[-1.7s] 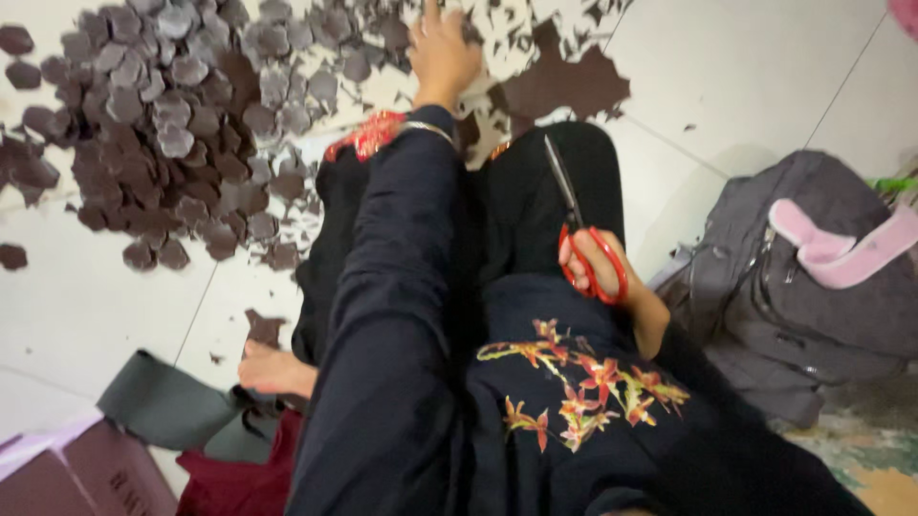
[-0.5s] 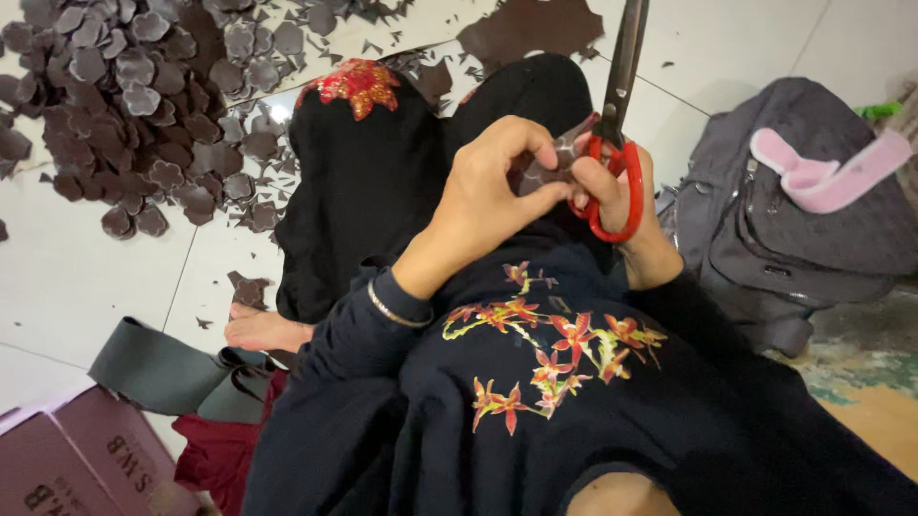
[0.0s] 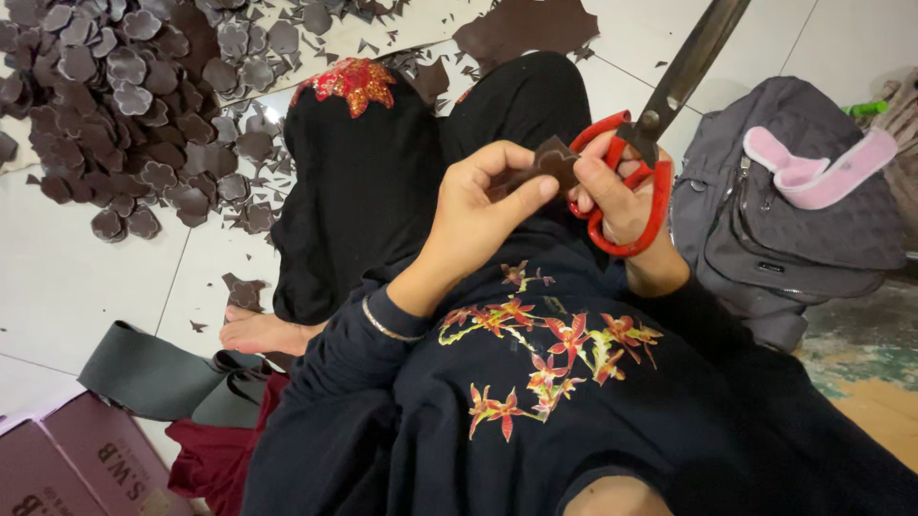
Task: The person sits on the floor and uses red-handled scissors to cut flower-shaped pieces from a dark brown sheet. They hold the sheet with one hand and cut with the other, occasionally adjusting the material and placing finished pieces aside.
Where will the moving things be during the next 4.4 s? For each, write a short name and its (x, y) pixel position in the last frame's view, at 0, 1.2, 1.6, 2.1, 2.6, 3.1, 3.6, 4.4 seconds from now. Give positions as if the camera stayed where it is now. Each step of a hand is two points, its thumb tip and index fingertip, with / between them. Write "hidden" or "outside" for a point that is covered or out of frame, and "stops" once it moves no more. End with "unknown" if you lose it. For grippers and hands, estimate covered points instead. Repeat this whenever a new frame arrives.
red-handled scissors: (644, 132) (542, 179) (537, 179) (541, 185) (546, 186) (564, 171) (576, 189) (569, 201)
small brown flower piece: (545, 165) (481, 125) (491, 133) (492, 138) (495, 141) (496, 140) (515, 163) (515, 168)
left hand: (549, 187)/(552, 166) (487, 136)/(464, 137) (503, 145)/(481, 147) (508, 152)/(484, 152) (510, 154)/(491, 149) (505, 154)/(497, 140) (520, 169)/(518, 172) (522, 176)/(519, 183)
right hand: (584, 161)/(581, 168) (554, 251)/(511, 188) (551, 246)/(508, 186) (568, 250)/(511, 197) (579, 249)/(540, 227) (599, 243)/(539, 203) (632, 257)/(545, 218) (634, 264)/(564, 242)

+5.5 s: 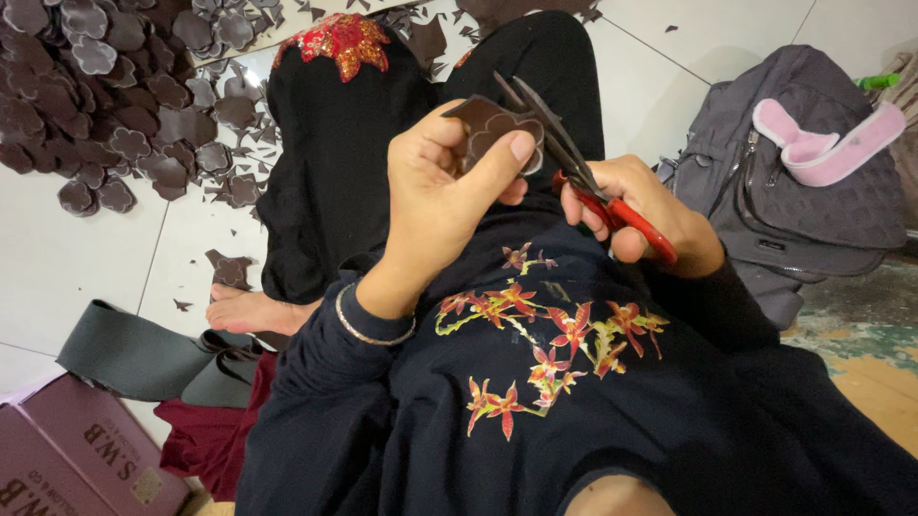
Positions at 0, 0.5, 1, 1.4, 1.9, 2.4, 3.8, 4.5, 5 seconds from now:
red-handled scissors: (582, 179) (586, 184) (589, 184) (589, 184) (573, 185) (568, 185) (566, 190) (570, 192) (569, 178)
right hand: (638, 251)/(581, 221) (645, 248)/(583, 221) (654, 249)/(598, 223) (643, 247)/(599, 224) (636, 249)/(567, 227) (627, 242)/(564, 231) (626, 245)/(563, 231) (621, 247)/(569, 233) (621, 249)/(558, 225)

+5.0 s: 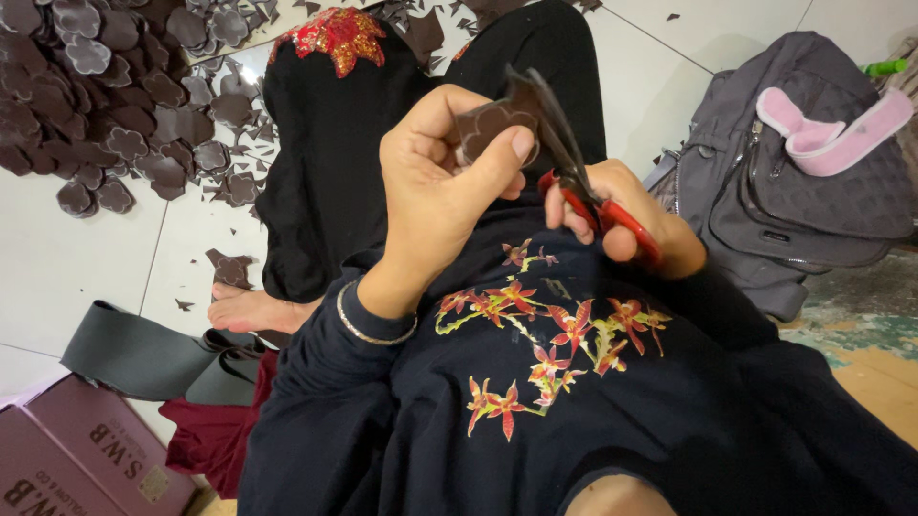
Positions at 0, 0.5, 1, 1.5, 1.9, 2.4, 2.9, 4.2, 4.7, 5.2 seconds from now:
red-handled scissors: (575, 178) (582, 176) (587, 174) (578, 173) (572, 169) (573, 160) (594, 151) (580, 170) (594, 143) (573, 139)
small brown flower piece: (498, 129) (516, 138) (513, 127) (510, 125) (514, 116) (515, 123) (512, 120) (514, 130) (503, 119) (499, 128)
left hand: (523, 136)/(506, 129) (541, 150)/(527, 149) (536, 140)/(521, 140) (531, 136)/(515, 134) (532, 126)/(519, 128) (536, 129)/(520, 123) (525, 141)/(523, 124) (531, 139)/(524, 149) (521, 134)/(514, 137) (510, 139)/(507, 138)
right hand: (631, 251)/(564, 224) (635, 251)/(557, 212) (645, 239)/(598, 217) (647, 242)/(579, 223) (615, 231)/(575, 220) (625, 231)/(565, 215) (641, 233)/(566, 184) (637, 238)/(595, 216) (597, 229)/(573, 155) (562, 218)/(588, 153)

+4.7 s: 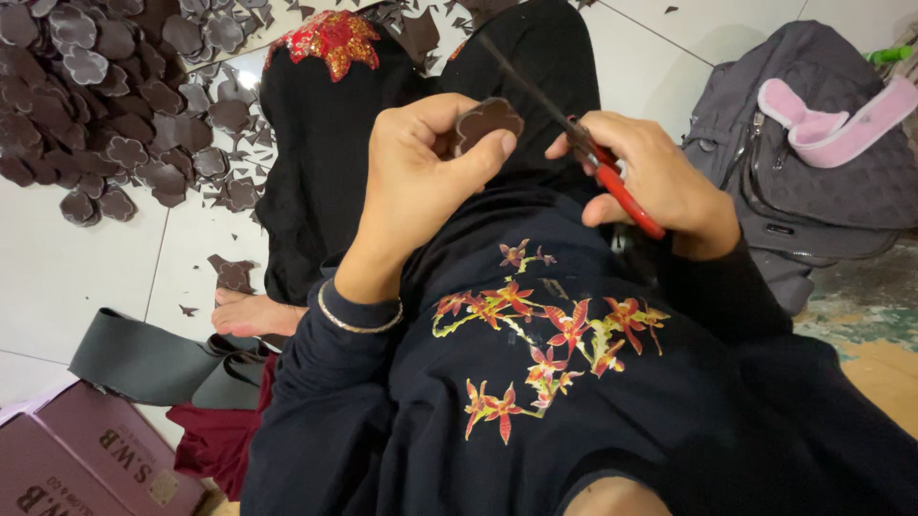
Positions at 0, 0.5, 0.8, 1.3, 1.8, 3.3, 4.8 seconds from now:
red-handled scissors: (582, 143) (563, 139) (566, 128) (569, 110) (569, 99) (558, 119) (521, 129)
small brown flower piece: (489, 123) (487, 131) (419, 82) hidden hidden hidden hidden
large brown sheet with flower outlines: hidden hidden outside outside outside (423, 113) (423, 113)
left hand: (507, 137)/(501, 140) (498, 142)/(495, 140) (411, 84)/(417, 74) outside outside (557, 182)/(558, 192) (578, 207)/(551, 193)
right hand: (586, 229)/(563, 155) (555, 217)/(579, 152) (556, 195)/(561, 142) (560, 149)/(563, 133) (552, 135)/(564, 131) (562, 155)/(583, 120) (588, 222)/(606, 203)

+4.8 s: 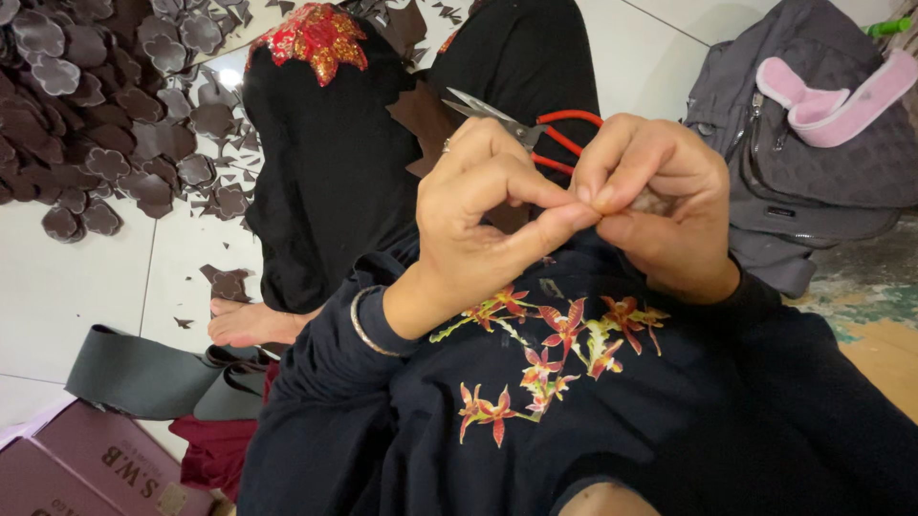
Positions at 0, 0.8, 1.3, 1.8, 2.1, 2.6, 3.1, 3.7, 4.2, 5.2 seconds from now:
red-handled scissors: (528, 136) (528, 136) (528, 136) (528, 136) (528, 136) (528, 136) (540, 128) (534, 126) (541, 124) (603, 74)
large brown sheet with flower outlines: (427, 126) (427, 126) (427, 126) (427, 126) (427, 126) (427, 126) (427, 126) (427, 126) (427, 126) (468, 69)
left hand: (589, 209)/(561, 196) (593, 218)/(569, 202) (593, 216)/(566, 200) (593, 213)/(566, 197) (593, 214)/(567, 198) (544, 197)/(558, 189) (545, 211)/(551, 204) (562, 195)/(579, 209) (554, 183)/(558, 191) (462, 95)/(467, 88)
right hand: (599, 224)/(617, 204) (594, 228)/(618, 219) (590, 226)/(618, 218) (595, 228)/(619, 214) (592, 225)/(621, 215) (584, 186)/(588, 167) (562, 180)/(569, 148) (557, 173)/(567, 158) (553, 174)/(563, 145) (571, 119)/(575, 105)

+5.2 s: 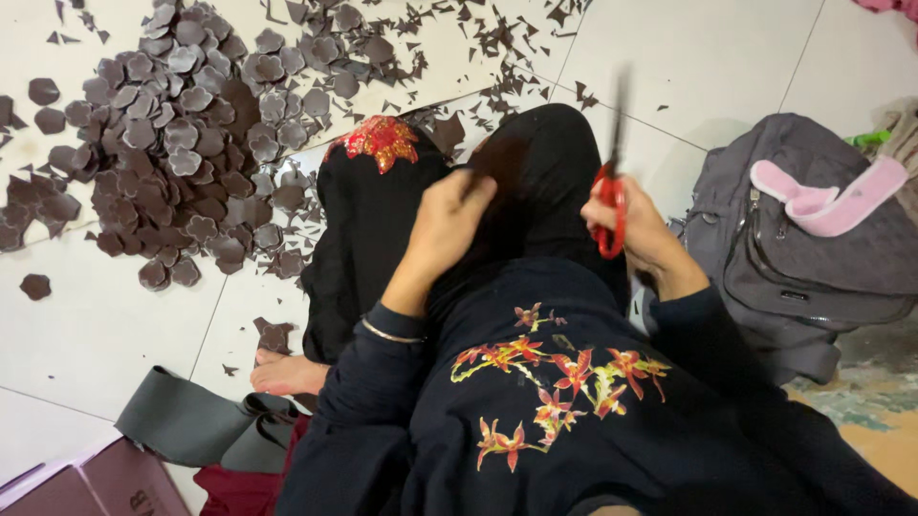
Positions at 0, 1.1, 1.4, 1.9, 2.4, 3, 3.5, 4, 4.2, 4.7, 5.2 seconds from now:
red-handled scissors: (612, 175) (791, 139) (808, 118) (627, 186) (628, 203) (701, 168) (616, 158) (575, 208) (569, 213) (553, 201) (551, 202)
large brown sheet with flower outlines: (498, 169) (584, 186) (596, 177) (479, 149) (510, 132) (514, 206) (484, 122) (442, 100) (448, 105) (460, 108) (458, 111)
left hand: (492, 188)/(497, 183) (458, 200)/(505, 172) (501, 198)/(521, 187) (491, 199)/(477, 151) (477, 230)/(466, 124) (414, 217)/(479, 170) (527, 163)/(529, 131) (490, 133)/(499, 130) (492, 138)/(498, 132) (502, 142)/(507, 132) (505, 145)/(512, 136)
right hand: (587, 210)/(591, 199) (694, 163)/(731, 150) (710, 144)/(746, 123) (620, 229)/(608, 205) (627, 252)/(594, 215) (625, 195)/(649, 170) (568, 188)/(587, 168) (566, 229)/(577, 234) (559, 232)/(573, 236) (546, 224)/(557, 228) (549, 221)/(558, 232)

